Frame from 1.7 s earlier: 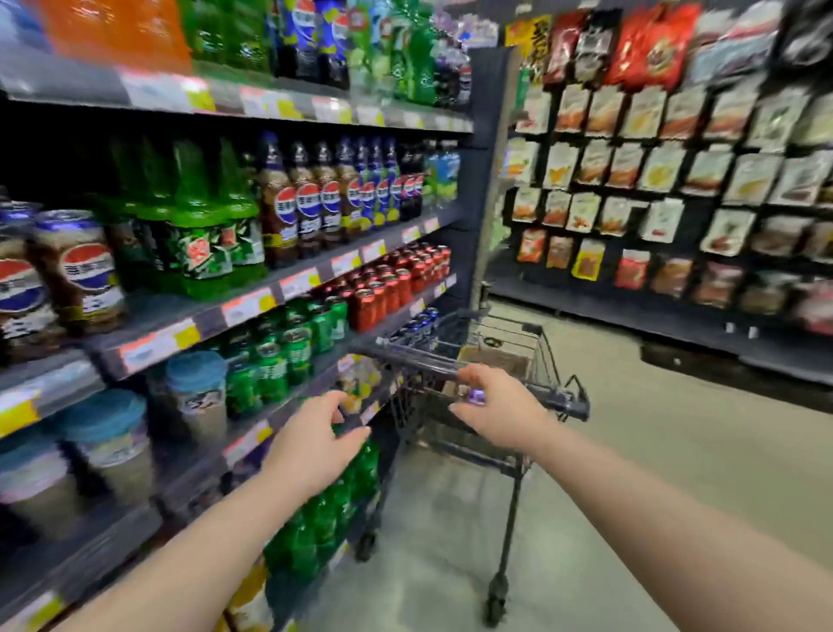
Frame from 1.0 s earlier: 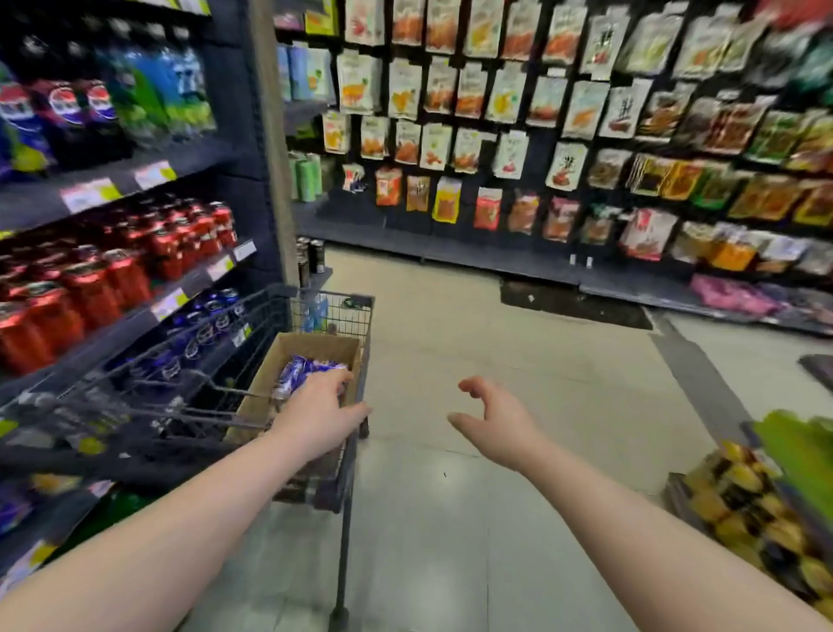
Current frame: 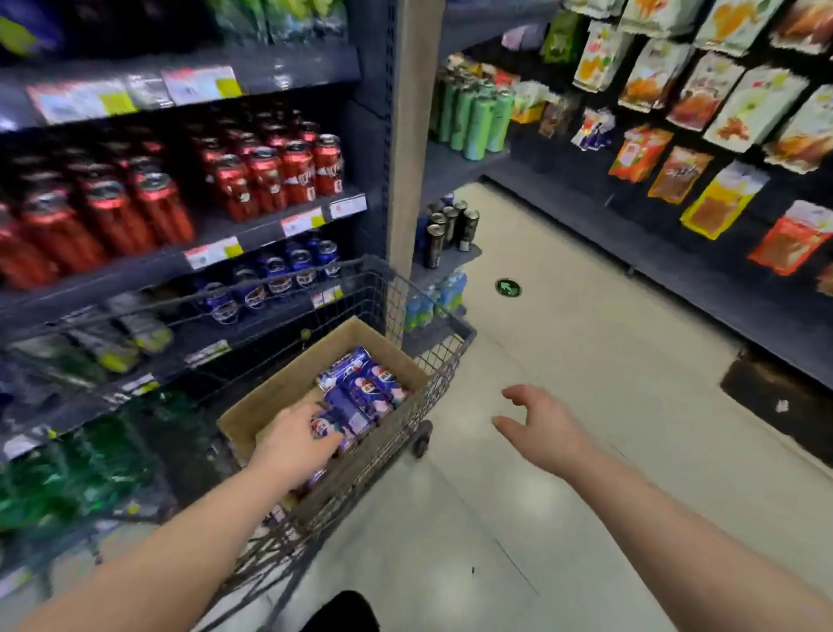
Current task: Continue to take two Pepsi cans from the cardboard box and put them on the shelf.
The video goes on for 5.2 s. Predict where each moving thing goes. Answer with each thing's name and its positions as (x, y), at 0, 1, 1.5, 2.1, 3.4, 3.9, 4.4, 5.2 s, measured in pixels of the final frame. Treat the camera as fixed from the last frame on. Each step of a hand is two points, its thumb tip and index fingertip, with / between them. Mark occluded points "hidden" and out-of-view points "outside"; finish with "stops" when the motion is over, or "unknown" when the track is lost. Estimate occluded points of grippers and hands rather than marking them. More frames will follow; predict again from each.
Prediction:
blue peach Pepsi can: hidden (293, 436) (296, 455) (294, 433) (252, 345) (239, 339) outside hidden
blue peach Pepsi can: (387, 383) (387, 383) (387, 386) (392, 392) (333, 321) (347, 310) (293, 368) hidden
left hand: (340, 437)/(326, 421) (310, 440)/(291, 450) (320, 443)/(291, 468) (312, 427)/(286, 433) (276, 347)/(250, 337) (285, 344)/(224, 328) (107, 469)/outside unknown
right hand: (492, 415)/(501, 389) (369, 374)/(369, 371) (358, 378)/(359, 374) (351, 394)/(350, 377) (306, 311)/(316, 310) (317, 315)/(328, 292) (225, 384)/(250, 317) unknown

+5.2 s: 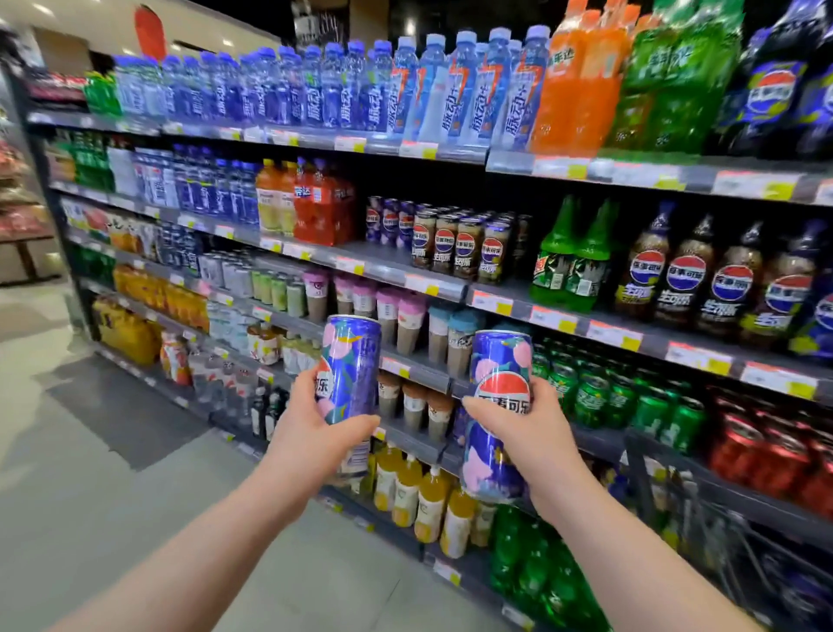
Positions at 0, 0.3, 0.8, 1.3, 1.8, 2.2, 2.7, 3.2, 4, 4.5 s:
blue peach Pepsi can: (349, 388) (327, 324) (320, 260) (311, 223) (308, 214) (310, 215) (312, 214) (369, 221) (374, 228) (384, 226)
blue peach Pepsi can: (497, 413) (426, 332) (381, 258) (361, 216) stops
left hand: (385, 420)/(339, 364) (350, 342)/(319, 304) (339, 271)/(316, 250) (321, 233)/(312, 214) (318, 225)/(307, 202) (318, 226)/(308, 203) (320, 226)/(311, 202) (373, 236)/(370, 220) (359, 254)/(362, 244) (360, 256)/(362, 253)
right hand: (462, 398)/(500, 375) (404, 320)/(436, 307) (365, 258)/(384, 246) (351, 217)/(372, 211) (351, 226)/(377, 219) (350, 238)/(369, 235) (353, 231)/(376, 229) (383, 237)/(382, 229) (361, 238)/(383, 228) (373, 243)/(391, 237)

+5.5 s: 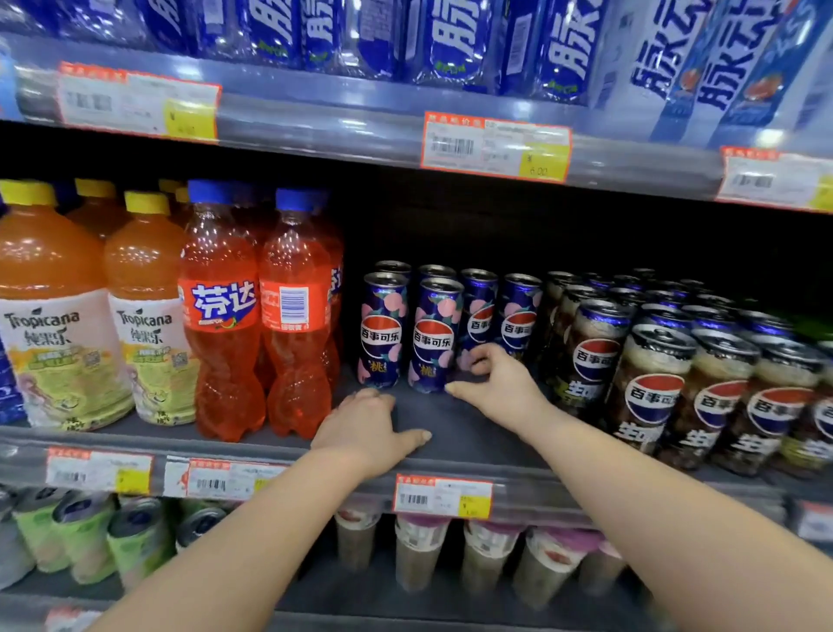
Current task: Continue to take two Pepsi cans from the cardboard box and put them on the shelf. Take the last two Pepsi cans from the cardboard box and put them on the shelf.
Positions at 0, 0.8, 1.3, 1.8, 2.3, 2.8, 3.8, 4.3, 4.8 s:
left hand: (428, 427)/(394, 393) outside unknown
right hand: (446, 385)/(469, 353) outside unknown

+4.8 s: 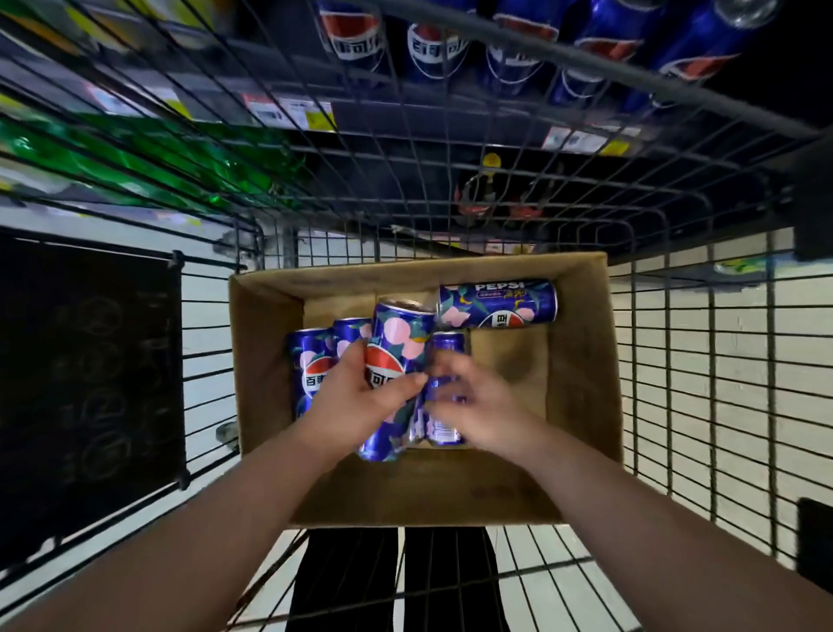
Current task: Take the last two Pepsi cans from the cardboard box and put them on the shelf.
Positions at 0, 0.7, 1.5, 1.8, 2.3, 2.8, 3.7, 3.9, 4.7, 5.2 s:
blue peach Pepsi can: (393, 378) (336, 401) outside hidden hidden hidden hidden hidden hidden hidden
blue peach Pepsi can: (497, 304) (508, 302) outside hidden hidden hidden hidden hidden hidden hidden
left hand: (426, 375)/(403, 352) (362, 395)/(339, 368) unknown
right hand: (420, 405)/(416, 359) (478, 287)/(494, 299) outside/(652, 587) unknown

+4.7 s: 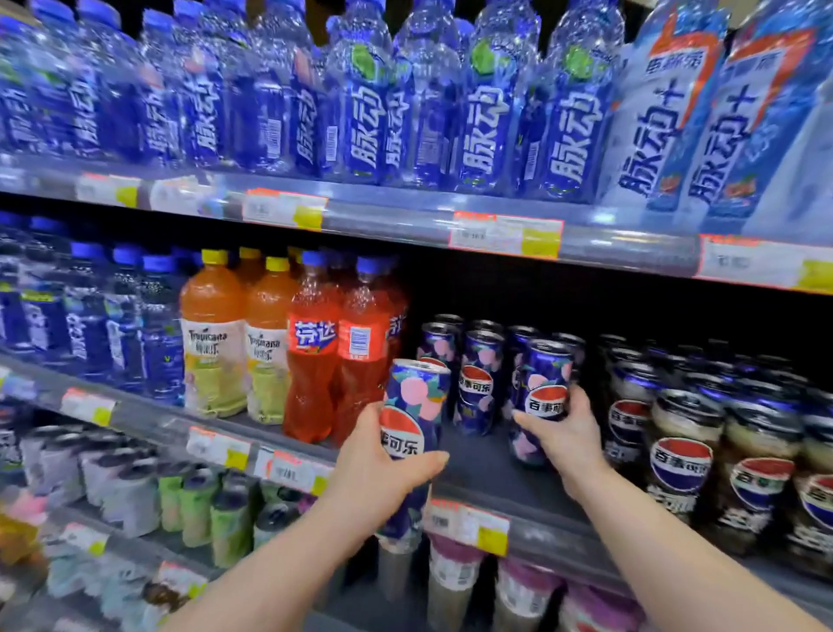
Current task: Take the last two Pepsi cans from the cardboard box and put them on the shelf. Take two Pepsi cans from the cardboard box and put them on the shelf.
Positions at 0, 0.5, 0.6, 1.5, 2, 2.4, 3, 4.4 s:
blue peach Pepsi can: (409, 446) (432, 404) (445, 403) (522, 400) (565, 400) (564, 401) (550, 393) hidden
blue peach Pepsi can: (541, 401) (513, 384) (513, 382) (487, 365) (487, 365) (487, 365) (487, 365) hidden
left hand: (445, 457)/(411, 420) (456, 418)/(432, 380) (473, 417)/(445, 371) (487, 460)/(469, 417) (484, 458)/(474, 425) (485, 459)/(475, 428) (491, 435)/(482, 409) unknown
right hand: (509, 418)/(543, 384) (489, 414)/(534, 380) (503, 405)/(547, 381) (507, 376)/(528, 337) (555, 386)/(567, 342) (569, 390)/(567, 337) (574, 377)/(576, 349) unknown

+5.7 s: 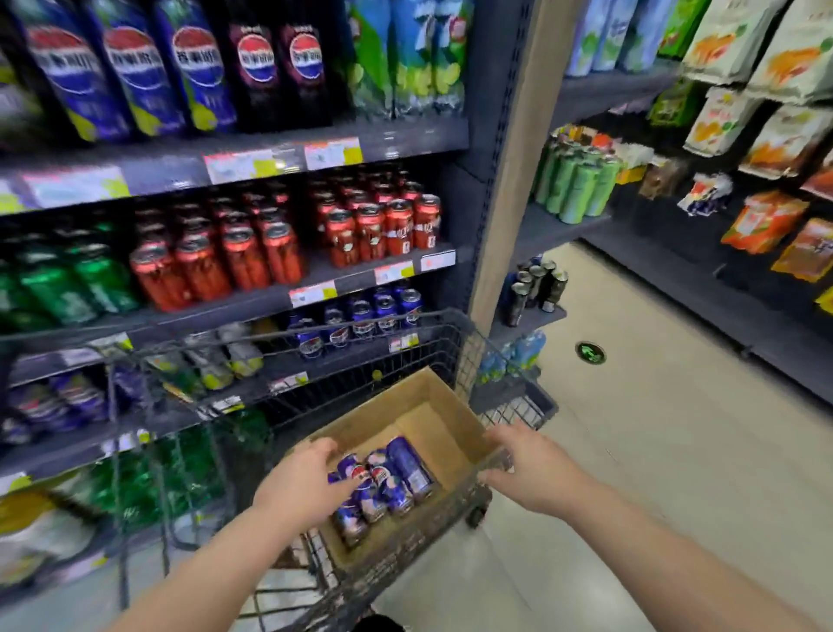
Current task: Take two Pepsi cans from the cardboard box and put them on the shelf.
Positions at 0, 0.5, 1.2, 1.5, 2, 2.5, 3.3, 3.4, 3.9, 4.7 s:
blue peach Pepsi can: (409, 466) (409, 466) (409, 466) (391, 448) (346, 474) (335, 481) (226, 373) (164, 372) hidden hidden
blue peach Pepsi can: (389, 482) (389, 482) (389, 482) (389, 482) (389, 482) (395, 462) (308, 316) (269, 303) outside hidden
left hand: (360, 474)/(339, 441) (341, 436)/(322, 431) (373, 476)/(356, 466) (379, 455)/(368, 458) (360, 456)/(344, 461) (346, 463)/(332, 466) (244, 338)/(216, 351) (184, 331)/(152, 348) unknown
right hand: (474, 472)/(478, 434) (427, 434)/(436, 424) (404, 477)/(413, 461) (388, 459)/(388, 441) (388, 479)/(390, 465) (390, 473)/(394, 458) (304, 331)/(297, 305) (261, 319)/(255, 291) outside unknown

